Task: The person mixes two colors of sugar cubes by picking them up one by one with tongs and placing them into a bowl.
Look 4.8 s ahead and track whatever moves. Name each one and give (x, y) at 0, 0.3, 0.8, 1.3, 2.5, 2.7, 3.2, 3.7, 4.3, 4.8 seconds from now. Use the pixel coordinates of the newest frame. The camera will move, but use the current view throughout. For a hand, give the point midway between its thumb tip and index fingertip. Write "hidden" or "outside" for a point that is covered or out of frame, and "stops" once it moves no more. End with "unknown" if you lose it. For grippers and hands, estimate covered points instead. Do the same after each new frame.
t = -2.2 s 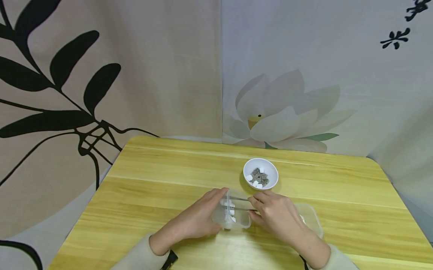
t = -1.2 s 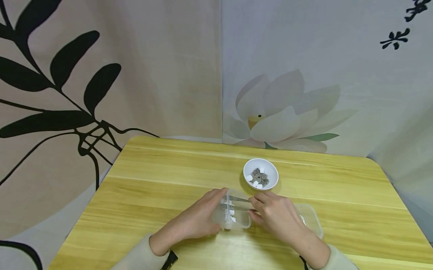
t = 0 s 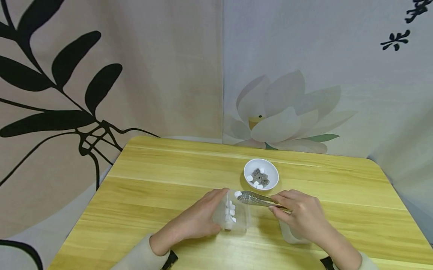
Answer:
metal tongs: (262, 201) (269, 190) (281, 177) (281, 179) (255, 204) (251, 206) (246, 207) (246, 207) (256, 201) (276, 181)
white sugar cube: (237, 194) (245, 183) (261, 173) (258, 180) stops
white sugar cube: hidden hidden hidden hidden hidden hidden hidden hidden (235, 202) (254, 176)
right hand: (266, 203) (274, 194) (284, 182) (286, 183) (256, 205) (253, 207) (250, 209) (250, 208) (259, 201) (281, 185)

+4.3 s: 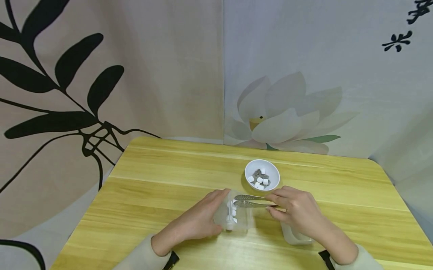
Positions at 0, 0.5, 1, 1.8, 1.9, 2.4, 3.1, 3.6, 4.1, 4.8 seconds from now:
metal tongs: (258, 202) (277, 182) (287, 172) (285, 180) (282, 182) (268, 198) (248, 206) (246, 206) (246, 207) (264, 196)
white sugar cube: (236, 202) (255, 177) (268, 169) (251, 172) stops
right hand: (261, 202) (282, 186) (291, 176) (289, 183) (286, 185) (272, 199) (255, 208) (254, 211) (254, 211) (269, 198)

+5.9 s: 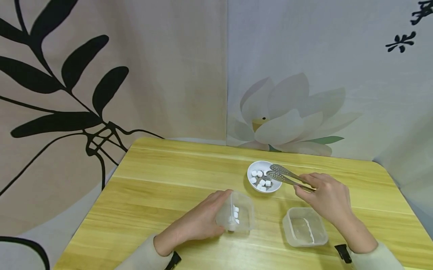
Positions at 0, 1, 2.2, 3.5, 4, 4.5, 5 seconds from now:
metal tongs: (289, 177) (277, 193) (253, 206) (263, 196) (282, 177) (288, 176) (288, 178)
white sugar cube: hidden hidden hidden (241, 195) (259, 174) (265, 174) (265, 174)
right hand: (294, 181) (280, 195) (259, 207) (271, 197) (287, 180) (292, 179) (293, 181)

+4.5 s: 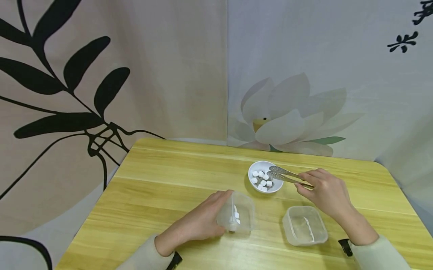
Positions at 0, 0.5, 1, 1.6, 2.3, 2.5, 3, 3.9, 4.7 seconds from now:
metal tongs: (290, 176) (290, 178) (282, 185) (268, 202) (254, 210) (253, 209) (254, 210) (252, 215) (266, 199)
white sugar cube: hidden hidden hidden hidden hidden hidden hidden (237, 218) (244, 199)
right hand: (293, 179) (294, 181) (288, 187) (272, 203) (262, 211) (262, 210) (262, 211) (257, 214) (272, 199)

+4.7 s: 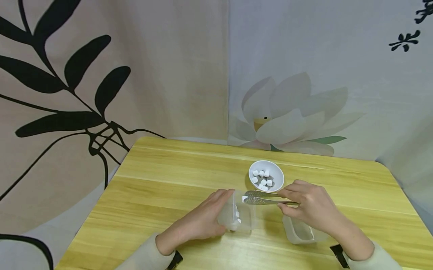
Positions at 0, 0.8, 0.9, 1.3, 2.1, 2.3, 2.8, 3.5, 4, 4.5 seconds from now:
metal tongs: (267, 198) (291, 177) (291, 178) (287, 185) (269, 202) (262, 204) (255, 208) (253, 208) (261, 203) (278, 184)
white sugar cube: (244, 198) (266, 178) stops
white sugar cube: hidden hidden hidden hidden hidden hidden hidden (238, 210) (240, 203) (255, 179)
right hand: (273, 199) (296, 181) (297, 182) (293, 188) (271, 202) (266, 205) (261, 209) (260, 211) (267, 204) (284, 188)

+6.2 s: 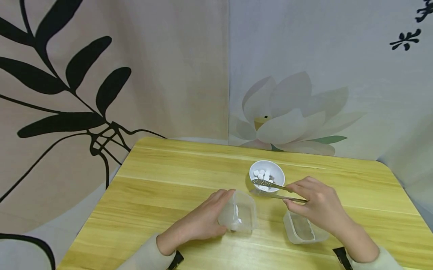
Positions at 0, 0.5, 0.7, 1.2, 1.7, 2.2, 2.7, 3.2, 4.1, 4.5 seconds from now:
metal tongs: (277, 192) (264, 204) (260, 210) (255, 213) (256, 214) (254, 215) (254, 215) (258, 207) (285, 177) (288, 178)
white sugar cube: hidden hidden hidden hidden hidden hidden (238, 218) (239, 209) (266, 175) hidden
right hand: (281, 194) (269, 205) (266, 210) (264, 214) (263, 213) (263, 214) (265, 213) (265, 206) (292, 181) (295, 183)

